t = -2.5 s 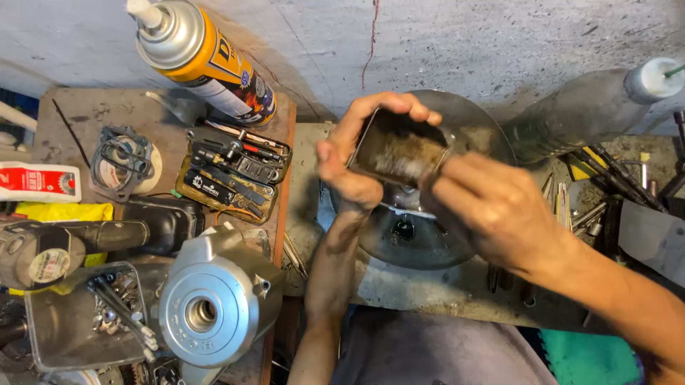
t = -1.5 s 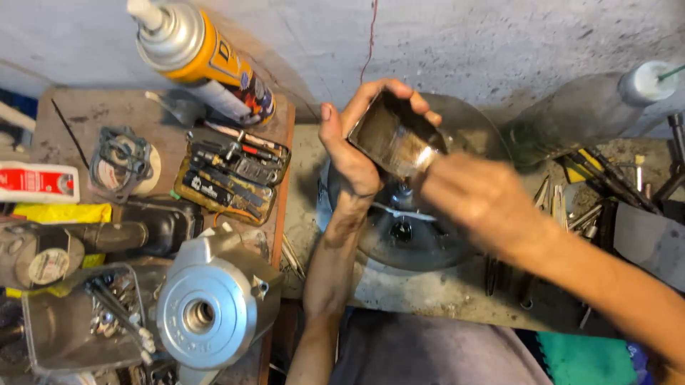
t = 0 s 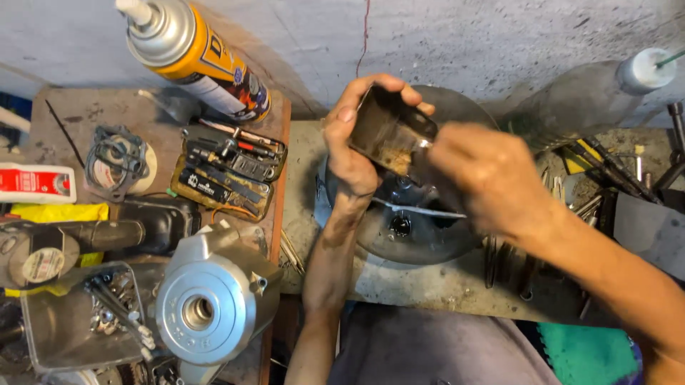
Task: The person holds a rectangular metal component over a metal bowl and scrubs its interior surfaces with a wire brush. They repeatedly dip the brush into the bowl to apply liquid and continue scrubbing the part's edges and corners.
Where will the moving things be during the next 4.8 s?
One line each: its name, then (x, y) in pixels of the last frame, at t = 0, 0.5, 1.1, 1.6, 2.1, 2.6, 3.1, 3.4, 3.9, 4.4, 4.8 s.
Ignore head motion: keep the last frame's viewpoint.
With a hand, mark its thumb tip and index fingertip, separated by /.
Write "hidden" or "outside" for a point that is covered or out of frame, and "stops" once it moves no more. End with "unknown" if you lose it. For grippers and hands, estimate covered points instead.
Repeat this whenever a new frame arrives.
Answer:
dark-handled wire brush: (425, 145) (418, 160) (404, 157) (404, 147) (397, 143) (404, 158) (414, 173) (414, 175) (407, 143) (414, 121) (420, 127)
left hand: (346, 107)/(395, 93) (343, 109)/(393, 96) (336, 111)/(394, 106) (347, 109)/(408, 109) (341, 107)/(400, 102) (344, 108)/(399, 101) (329, 106)/(384, 99) (338, 106)/(391, 97) (348, 107)/(402, 93) (342, 91)/(397, 83) (297, 110)/(393, 79)
right hand: (440, 183)/(439, 168) (426, 188)/(426, 173) (409, 176)/(419, 172) (416, 172)/(413, 158) (409, 158)/(414, 158) (406, 181)/(416, 170) (423, 198)/(433, 188) (424, 203)/(433, 192) (406, 166)/(418, 154) (408, 139)/(420, 127) (408, 129)/(422, 124)

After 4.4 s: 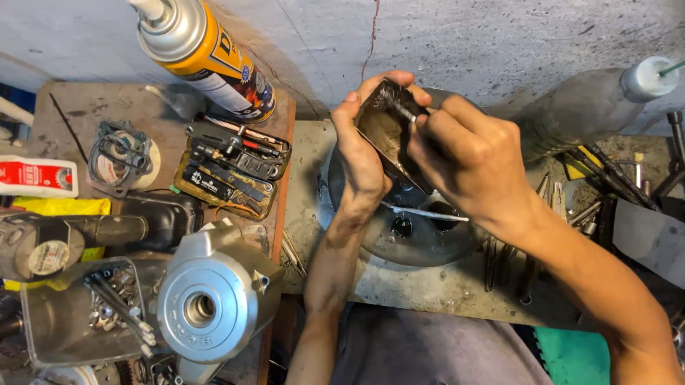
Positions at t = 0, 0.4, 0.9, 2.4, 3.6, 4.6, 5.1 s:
rectangular metal scoop-shaped part: (390, 130) (385, 129) (383, 128) (402, 143) (394, 140) (405, 140) (386, 135)
dark-handled wire brush: (420, 124) (425, 130) (419, 148) (449, 130) (417, 169) (435, 131) (411, 182)
left hand: (348, 94)/(402, 87) (303, 110)/(398, 83) (303, 104)/(399, 86) (324, 104)/(414, 99) (315, 99)/(413, 109) (346, 98)/(423, 99) (292, 121)/(391, 96)
right hand: (412, 142)/(425, 130) (413, 132)/(427, 128) (404, 152)/(412, 142) (440, 131)/(459, 127) (439, 185)/(434, 181) (440, 154)/(445, 146) (405, 191)/(415, 183)

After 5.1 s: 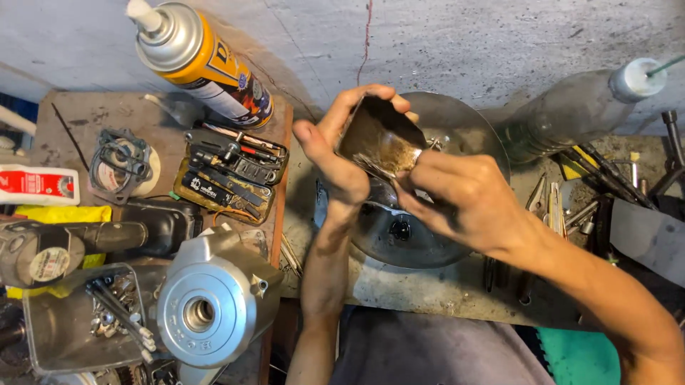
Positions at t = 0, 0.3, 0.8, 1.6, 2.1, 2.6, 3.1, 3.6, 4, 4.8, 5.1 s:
rectangular metal scoop-shaped part: (381, 139) (385, 140) (381, 139) (386, 141) (380, 134) (372, 135) (370, 133) (374, 131) (348, 130) (382, 139) (383, 139)
dark-handled wire brush: (407, 185) (417, 180) (422, 175) (434, 154) (416, 160) (417, 168) (408, 153) (419, 133) (476, 204) (458, 188) (509, 164)
left hand: (288, 127)/(385, 101) (299, 142)/(390, 102) (299, 119)/(390, 100) (305, 122)/(397, 102) (300, 109)/(393, 102) (285, 112)/(380, 93) (288, 105)/(381, 93) (304, 100)/(391, 89) (260, 115)/(343, 89) (300, 110)/(390, 95) (301, 102)/(394, 96)
right hand: (401, 194)/(411, 186) (410, 187)/(420, 178) (412, 189)/(423, 181) (425, 160)/(431, 155) (401, 167)/(412, 154) (406, 180)/(412, 171) (398, 161)/(408, 152) (402, 130)/(415, 130) (468, 216)/(465, 197) (475, 212)/(465, 207) (517, 189)/(498, 157)

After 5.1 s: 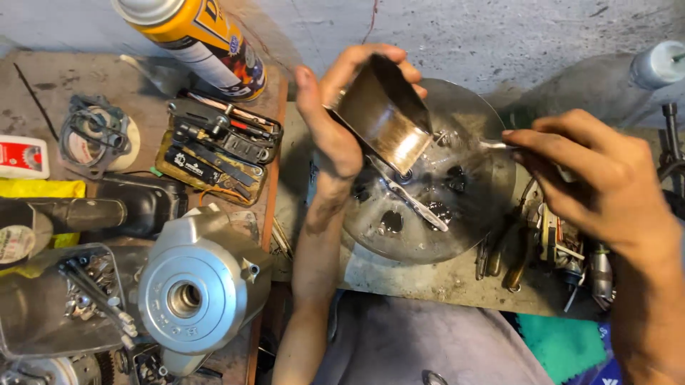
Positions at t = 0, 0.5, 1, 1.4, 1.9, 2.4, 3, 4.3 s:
rectangular metal scoop-shaped part: (382, 114) (392, 126) (393, 123) (396, 133) (406, 128) (365, 111) (378, 119) (368, 110)
dark-handled wire brush: (512, 147) (416, 167) (421, 146) (520, 110) (428, 69) (320, 34) (338, 41) (306, 65)
white toothbrush: (409, 197) (409, 197) (409, 197) (409, 197) (409, 197) (421, 186) (483, 208) (436, 171)
left hand: (291, 69)/(395, 67) (296, 118)/(404, 77) (294, 108)/(406, 79) (338, 61)/(423, 50) (369, 72)/(414, 9) (299, 64)/(373, 39) (316, 72)/(391, 51) (283, 98)/(368, 70)
right hand: (517, 172)/(501, 138) (434, 168)/(433, 158) (431, 144)/(438, 151) (525, 105)/(519, 96) (467, 77)/(476, 73) (454, 199)/(440, 178) (512, 251)/(498, 207) (492, 187)/(481, 164)

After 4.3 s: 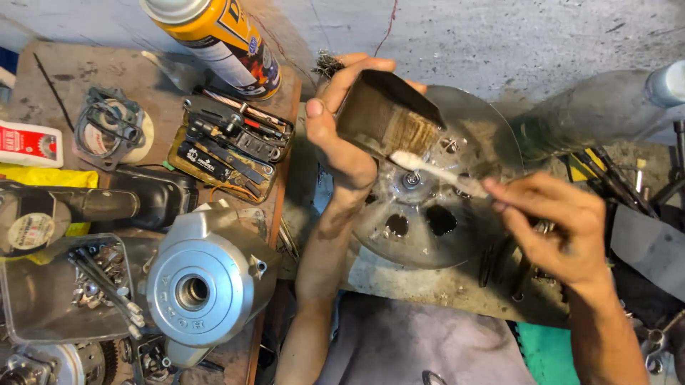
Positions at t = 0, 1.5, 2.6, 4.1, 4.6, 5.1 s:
rectangular metal scoop-shaped part: (390, 115) (409, 143) (416, 135) (435, 123) (422, 124) (418, 125)
dark-handled wire brush: (331, 67) (403, 69) (391, 67) (382, 58) (372, 59) (364, 66)
white toothbrush: (455, 180) (475, 176) (480, 225) (474, 125) (471, 139) (472, 143)
left hand: (307, 100)/(391, 76) (368, 61)/(435, 106) (402, 62)/(415, 90) (356, 78)/(437, 66) (345, 82)/(430, 78) (349, 104)/(424, 82)
right hand: (506, 198)/(497, 174) (542, 197)/(517, 168) (502, 246)/(499, 223) (509, 188)/(495, 154) (508, 206)/(491, 167) (514, 211)/(494, 173)

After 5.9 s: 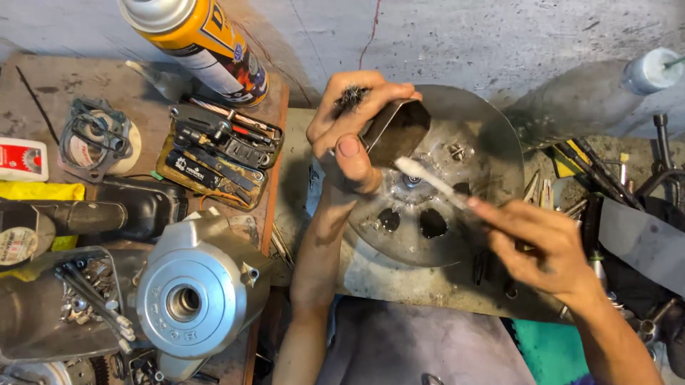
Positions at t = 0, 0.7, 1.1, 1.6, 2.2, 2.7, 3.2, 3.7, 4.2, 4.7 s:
rectangular metal scoop-shaped part: (396, 132) (379, 124) (376, 111) (424, 154) (412, 149) (408, 150) (406, 138) (390, 132) (417, 127) (388, 128)
dark-handled wire brush: (350, 99) (313, 80) (340, 49) (434, 84) (402, 72) (402, 68) (396, 69) (355, 58) (349, 75) (312, 90)
white toothbrush: (452, 194) (475, 232) (483, 219) (481, 149) (466, 174) (492, 124) (489, 194) (474, 224) (427, 156) (450, 178)
left hand: (345, 137)/(403, 86) (299, 115)/(373, 74) (309, 52)/(386, 63) (399, 59)/(451, 111) (375, 75)/(435, 104) (393, 77)/(419, 97) (389, 77)/(421, 92) (332, 83)/(403, 80) (323, 107)/(406, 84) (310, 127)/(379, 87)
right hand: (503, 222)/(486, 191) (506, 260)/(493, 238) (532, 249)/(508, 218) (542, 185)/(511, 150) (539, 192)/(503, 159) (567, 183)/(518, 138) (560, 227)/(513, 182) (518, 253)/(511, 225) (470, 204)/(458, 165) (509, 214)/(478, 178)

